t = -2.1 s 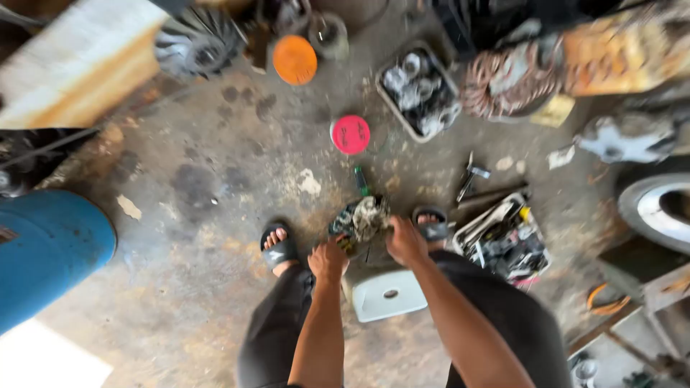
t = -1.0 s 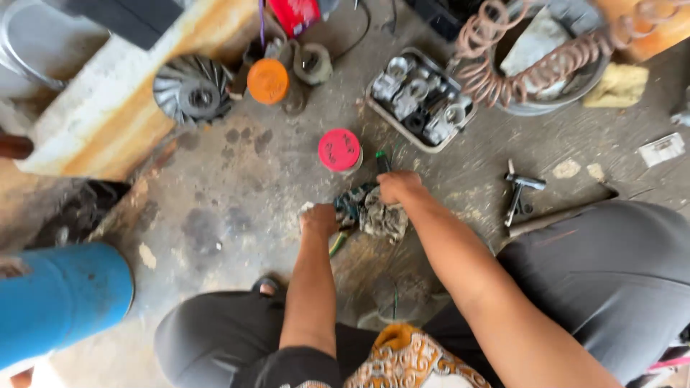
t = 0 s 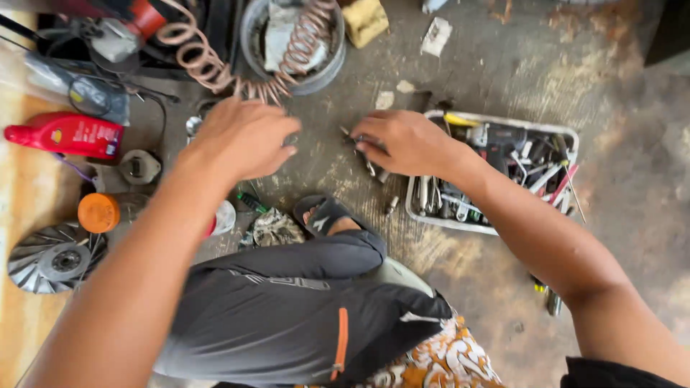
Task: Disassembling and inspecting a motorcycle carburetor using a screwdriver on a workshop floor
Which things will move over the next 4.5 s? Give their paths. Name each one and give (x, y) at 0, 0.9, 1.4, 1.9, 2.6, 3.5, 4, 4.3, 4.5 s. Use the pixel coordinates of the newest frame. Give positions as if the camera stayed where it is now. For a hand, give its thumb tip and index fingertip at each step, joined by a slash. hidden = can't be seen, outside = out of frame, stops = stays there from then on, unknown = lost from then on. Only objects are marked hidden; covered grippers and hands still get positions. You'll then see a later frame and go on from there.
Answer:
dirty crumpled rag: (276, 228) (276, 228) (276, 228) (276, 228) (276, 228) (306, 217) (327, 178) (343, 154) (337, 157)
jar with pink labelled lid: (219, 220) (219, 220) (219, 220) (233, 191) (200, 227) stops
green-handled screwdriver: (253, 203) (253, 203) (253, 203) (253, 203) (253, 203) (253, 203) (287, 195) (293, 195) (301, 203)
spark plug: (392, 204) (342, 175) (326, 166) (319, 166) (319, 166) (319, 166) hidden hidden hidden
left hand: (287, 149)/(288, 136) (241, 108)/(242, 96) (193, 179)/(184, 174) (248, 205)/(217, 174) (215, 232)/(177, 218) (310, 210)/(311, 209) (262, 196)/(270, 195) (260, 230)/(254, 222) (279, 216)/(278, 199)
right hand: (362, 146)/(361, 140) (367, 165)/(370, 159) (333, 168)/(324, 158) (303, 85)/(300, 87) (274, 210)/(265, 204) (316, 201)/(314, 196) (321, 168)/(326, 163) (321, 157)/(330, 160) (325, 179)/(325, 176)

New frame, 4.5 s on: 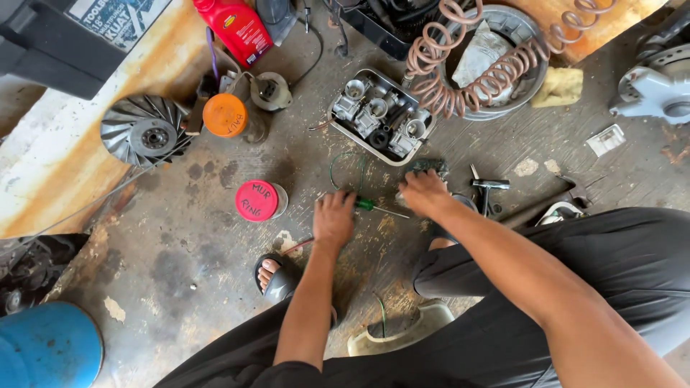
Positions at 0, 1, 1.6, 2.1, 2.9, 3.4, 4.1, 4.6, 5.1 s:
dirty crumpled rag: (425, 175) (414, 185) stops
green-handled screwdriver: (372, 207) (365, 215) (410, 134) (450, 108) (486, 92) (484, 100) (461, 98) (389, 147) (383, 146)
metal carburetor body: (372, 116) (372, 116) (372, 116) (372, 116) (372, 116) (372, 96) (361, 128) (391, 179) (385, 181)
left hand: (348, 213)/(354, 195) (354, 221)/(356, 214) (407, 179)/(406, 165) (385, 173)/(384, 176) (381, 127)/(375, 113) (376, 106)/(370, 94) (362, 143)/(360, 108) (390, 199)/(390, 168) (385, 198)/(378, 174)
right hand: (408, 194)/(407, 189) (382, 226)/(405, 233) (409, 169)/(414, 164) (460, 121)/(454, 133) (491, 109)/(502, 106) (489, 109)/(509, 99) (470, 112)/(462, 116) (394, 194)/(412, 124) (401, 194)/(403, 122)

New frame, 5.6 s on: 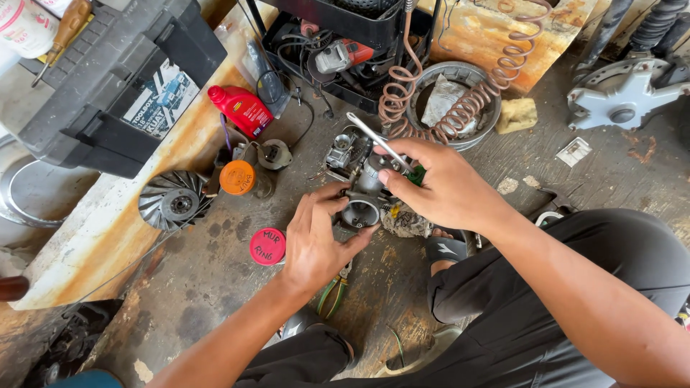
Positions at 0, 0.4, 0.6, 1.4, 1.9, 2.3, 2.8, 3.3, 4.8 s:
green-handled screwdriver: (391, 152) (379, 155) (373, 156) (358, 172) (344, 205) (342, 201) (350, 207) (352, 198) (339, 264)
metal carburetor body: (364, 197) (355, 196) (350, 197) (341, 209) (343, 231) (342, 232) (339, 227) (339, 227) (320, 243)
left hand: (367, 217)/(343, 205) (361, 217)/(333, 208) (357, 218)/(331, 208) (344, 229)/(330, 206) (357, 256)/(328, 213) (355, 258)/(335, 217) (348, 256)/(322, 210) (348, 258)/(322, 207) (341, 271)/(298, 228)
right hand: (397, 177)/(378, 152) (380, 184)/(364, 158) (375, 186)/(359, 160) (357, 196)/(366, 193) (349, 211)/(368, 214) (350, 222)/(366, 219) (354, 231)/(359, 204) (362, 230)/(368, 210) (336, 219)/(360, 229)

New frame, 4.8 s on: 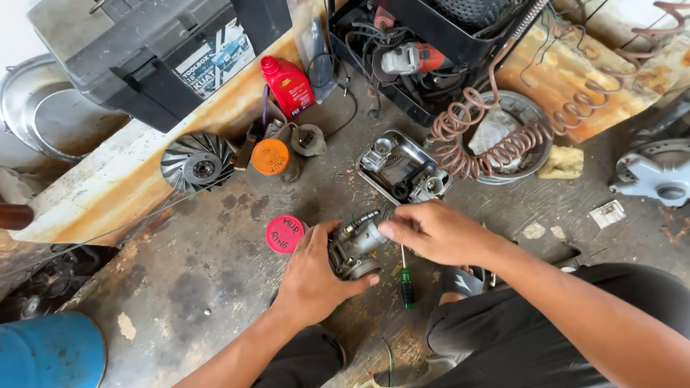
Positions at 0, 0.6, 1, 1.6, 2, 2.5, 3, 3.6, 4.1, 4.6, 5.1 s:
metal carburetor body: (357, 248) (365, 251) (368, 252) (372, 253) (371, 251) (372, 250) stops
round carburetor top cap: (387, 227) (394, 236) (398, 238) (402, 239) (402, 237) (403, 235) (404, 230) (406, 233) stops
left hand: (373, 282)/(333, 225) (373, 284)/(342, 222) (373, 283)/(351, 221) (379, 286)/(353, 223) (378, 285)/(352, 222) (383, 285)/(354, 224) (384, 284)/(354, 222) (387, 287)/(357, 224) stops
right hand: (385, 229)/(403, 244) (384, 237)/(402, 247) (393, 241)/(395, 240) (396, 236)/(413, 248) (397, 243)/(398, 234) (395, 237)/(403, 236) (396, 249)/(391, 218) (396, 241)/(397, 227) (400, 250)/(400, 227) (398, 240)/(421, 245) (398, 244)/(416, 244)

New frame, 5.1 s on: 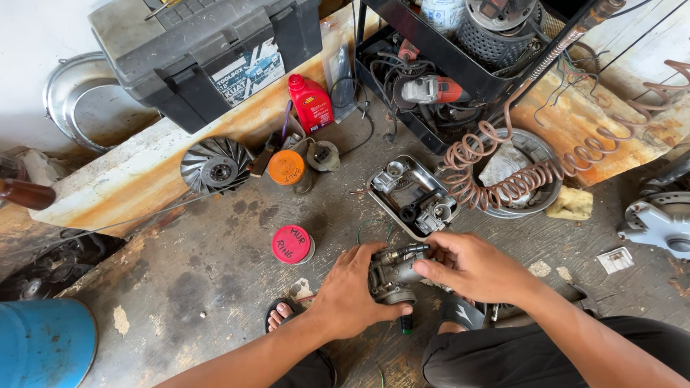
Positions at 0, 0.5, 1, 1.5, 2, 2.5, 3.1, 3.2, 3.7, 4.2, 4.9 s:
metal carburetor body: (396, 273) (394, 273) (393, 273) (392, 272) (386, 267) (363, 241) (361, 254) (361, 256) (385, 268) (400, 280) (399, 287)
left hand: (403, 313)/(380, 245) (400, 311)/(377, 245) (399, 311)/(376, 246) (398, 312)/(377, 246) (394, 305)/(366, 244) (380, 275)/(340, 219) (378, 285)/(351, 219) (378, 287)/(351, 222) (391, 305)/(379, 230) (403, 324)/(394, 242) (404, 336)/(388, 251)
right hand: (417, 268)/(434, 270) (433, 259)/(438, 266) (437, 264)/(433, 257) (435, 264)/(437, 264) (440, 259)/(435, 251) (390, 271)/(393, 261) (385, 258)/(387, 254) (399, 236)/(398, 231) (417, 288)/(414, 273) (430, 304)/(439, 297) (434, 308)/(445, 307)

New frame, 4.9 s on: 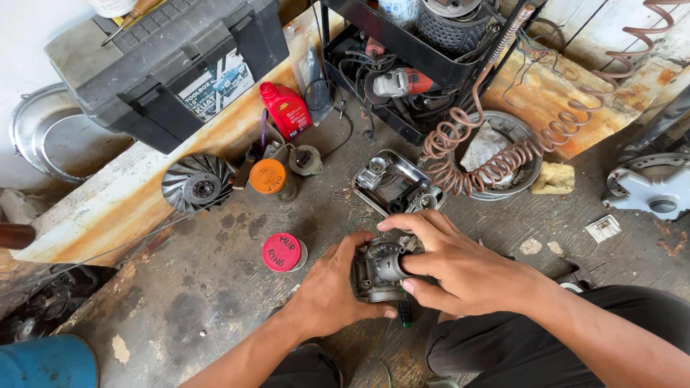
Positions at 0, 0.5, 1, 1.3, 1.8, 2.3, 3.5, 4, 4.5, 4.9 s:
metal carburetor body: (381, 272) (381, 272) (382, 273) (381, 275) (382, 277) (382, 278) (367, 267) (364, 277) (337, 240) (313, 215)
cylindrical metal throttle slide: hidden hidden hidden hidden (402, 266) (402, 263) (410, 226) (410, 235) (403, 210) hidden
left hand: (390, 318)/(367, 238) (392, 321)/(368, 243) (393, 322)/(368, 244) (391, 323)/(368, 246) (389, 326)/(368, 249) (391, 326)/(367, 249) (377, 308)/(355, 233) (368, 302)/(357, 238) (365, 279)/(318, 211) (337, 239)/(289, 205)
right hand: (411, 287)/(423, 284) (410, 292)/(424, 284) (409, 281)/(414, 270) (415, 279)/(415, 275) (414, 286)/(426, 284) (413, 279)/(415, 274) (434, 237)/(428, 223) (435, 245)/(438, 231) (417, 219)/(421, 211) (367, 245)/(368, 235)

